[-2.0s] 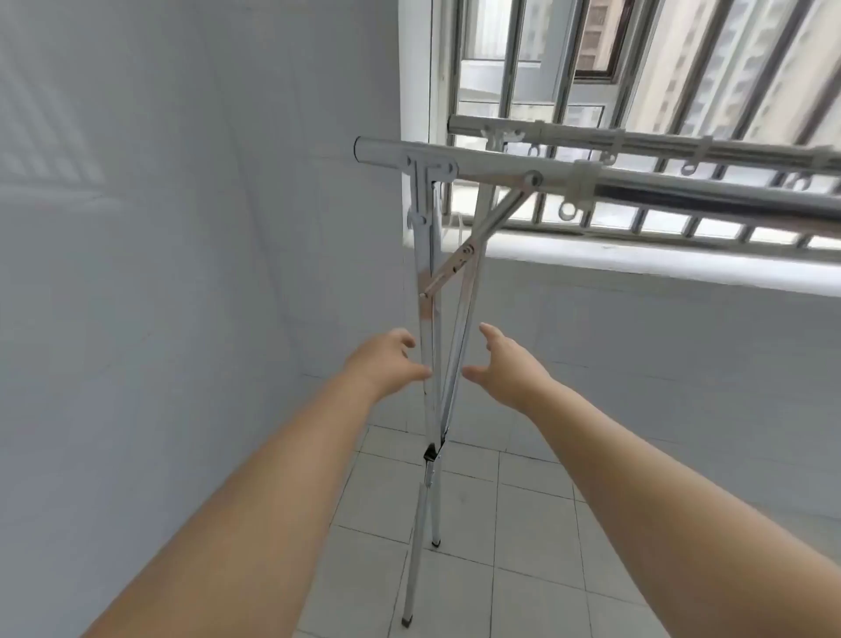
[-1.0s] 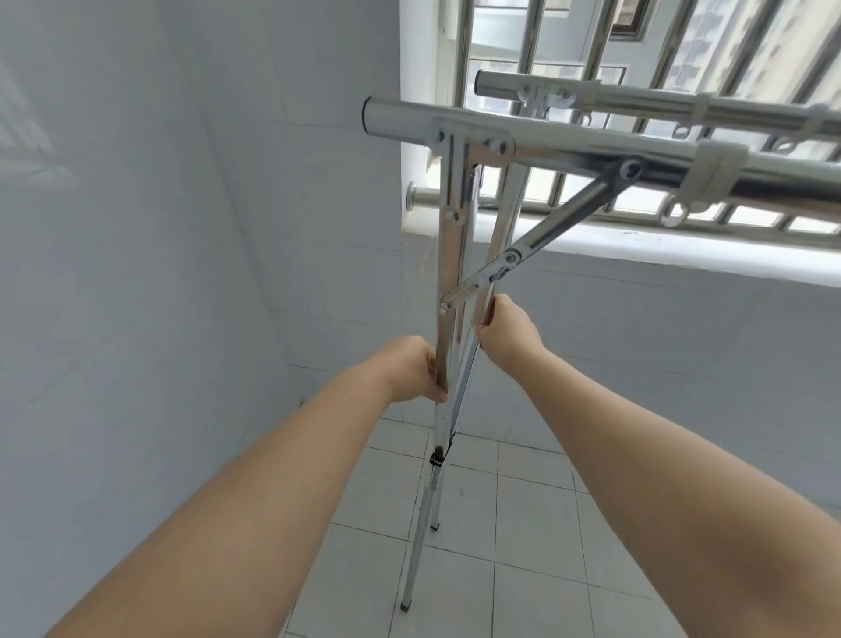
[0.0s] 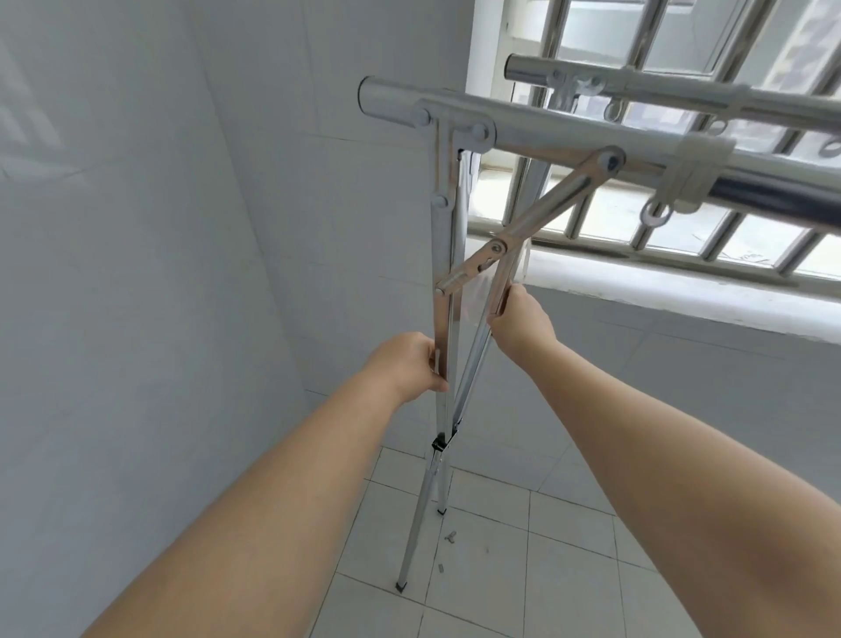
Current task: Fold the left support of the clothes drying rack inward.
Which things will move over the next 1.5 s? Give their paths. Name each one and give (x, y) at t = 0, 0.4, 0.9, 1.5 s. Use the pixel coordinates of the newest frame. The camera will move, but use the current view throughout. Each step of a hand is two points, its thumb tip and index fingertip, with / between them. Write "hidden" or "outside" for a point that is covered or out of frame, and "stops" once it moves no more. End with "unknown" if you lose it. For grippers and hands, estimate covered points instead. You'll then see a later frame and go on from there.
silver metal clothes drying rack: (572, 147) (513, 133) (501, 136) (547, 150)
left hand: (444, 388)/(443, 379) (411, 345)/(408, 335) (406, 334)/(400, 326) (403, 333)/(390, 340)
right hand: (503, 316)/(500, 303) (468, 286)/(463, 276) (461, 278)/(459, 271) (458, 282)/(469, 260)

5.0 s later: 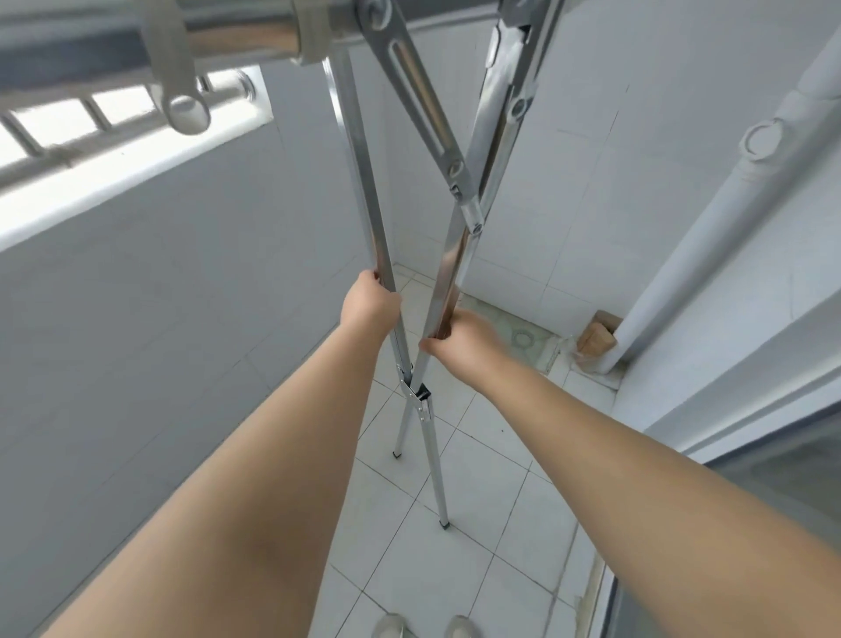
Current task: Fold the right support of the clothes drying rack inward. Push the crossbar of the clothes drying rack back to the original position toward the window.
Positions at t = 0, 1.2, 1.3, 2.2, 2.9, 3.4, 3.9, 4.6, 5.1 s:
silver metal clothes drying rack: (440, 171) (326, 122) (318, 116) (299, 93) (299, 84) outside outside outside outside
left hand: (391, 294)/(379, 275) (277, 189)/(286, 197) (271, 183)/(279, 190) (260, 139)/(268, 140) (263, 122)/(254, 118) (258, 135)/(239, 132) (236, 136)/(225, 132) outside outside
right hand: (426, 342)/(435, 344) (308, 219)/(312, 215) (301, 212)/(306, 208) (291, 161)/(294, 156) (294, 157)/(300, 151) (282, 152)/(301, 130) (272, 154)/(289, 125) (166, 18)/outside outside

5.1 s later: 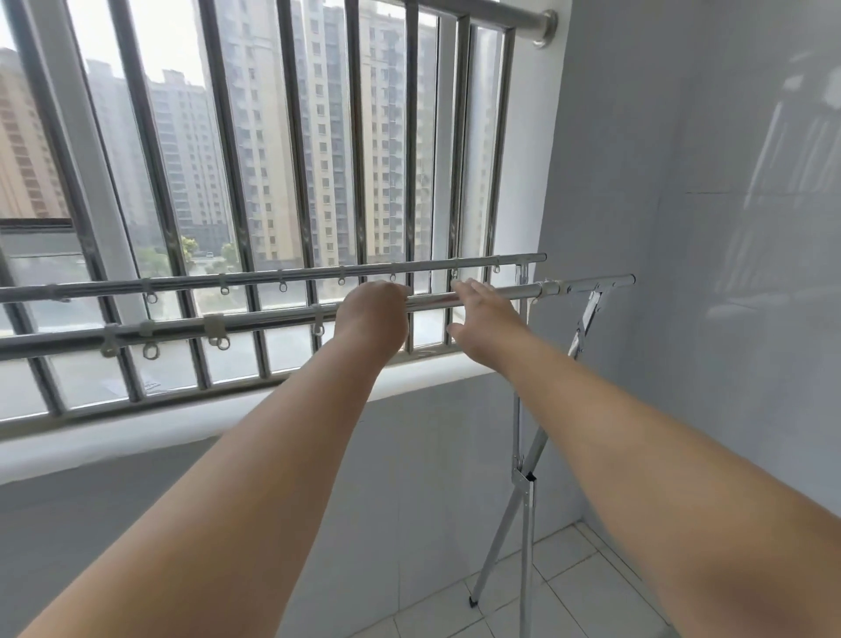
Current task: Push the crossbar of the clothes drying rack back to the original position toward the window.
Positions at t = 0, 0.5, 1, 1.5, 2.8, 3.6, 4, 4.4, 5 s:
silver metal clothes drying rack: (302, 316) (303, 317) (301, 328) (302, 322) (351, 360) (351, 378) (341, 362) (349, 357) (354, 372)
left hand: (386, 301)/(403, 299) (404, 295)/(410, 303) (411, 326)/(410, 310) (407, 328)/(408, 321) (435, 365)/(444, 354) (448, 392)/(458, 376) (440, 383)/(429, 378) (456, 386)/(444, 377) (472, 402)/(459, 393)
right hand: (453, 321)/(458, 278) (473, 331)/(448, 284) (476, 341)/(449, 302) (485, 348)/(455, 303) (537, 396)/(501, 332) (542, 420)/(512, 358) (513, 389)/(502, 366) (526, 380)/(519, 372) (573, 421)/(534, 371)

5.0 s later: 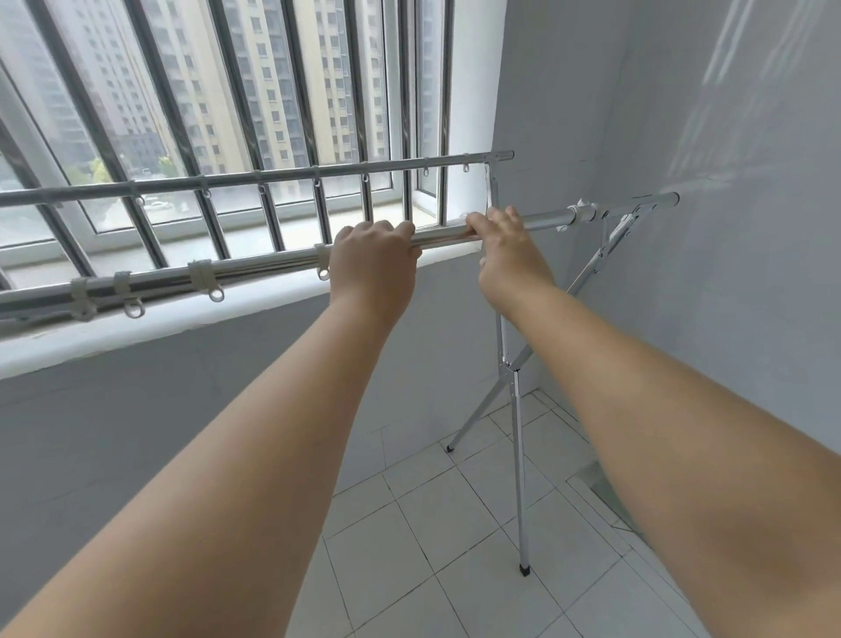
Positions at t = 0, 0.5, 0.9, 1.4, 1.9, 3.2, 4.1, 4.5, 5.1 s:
silver metal clothes drying rack: (315, 258) (318, 261) (244, 262) (244, 262) (244, 262) outside outside outside outside
left hand: (412, 242)/(401, 239) (410, 249)/(403, 235) (364, 249)/(354, 206) (23, 267)/outside outside unknown
right hand: (502, 259)/(470, 219) (505, 264)/(468, 219) (470, 260)/(449, 203) (208, 268)/(171, 210) outside outside outside outside outside

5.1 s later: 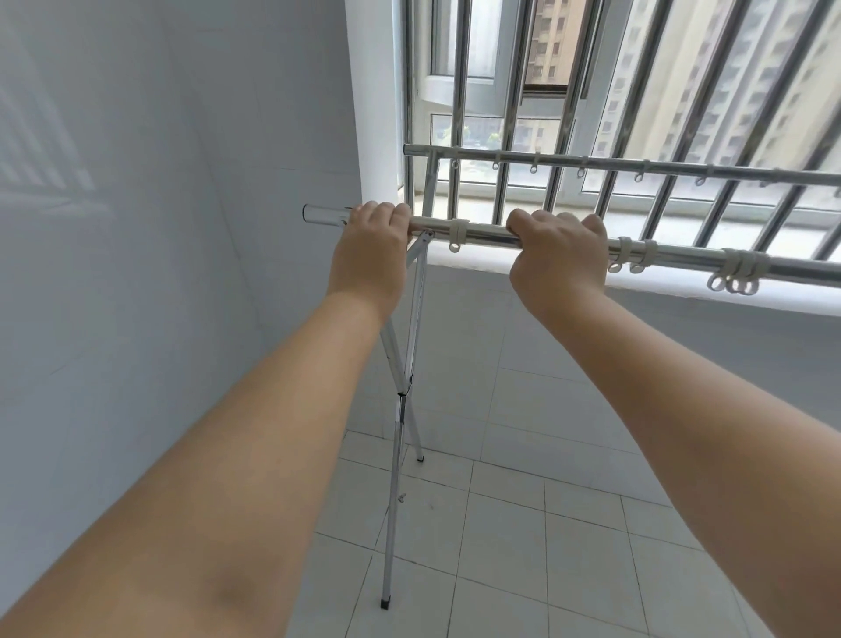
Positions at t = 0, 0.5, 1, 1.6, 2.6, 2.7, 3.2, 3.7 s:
silver metal clothes drying rack: (618, 250) (614, 248) (660, 249) (660, 249) outside outside outside outside
left hand: (388, 233)/(397, 218) (398, 234)/(400, 216) (473, 210)/(479, 187) outside outside outside outside outside
right hand: (546, 258)/(524, 243) (535, 257)/(514, 242) (552, 245)/(535, 205) outside outside outside outside outside

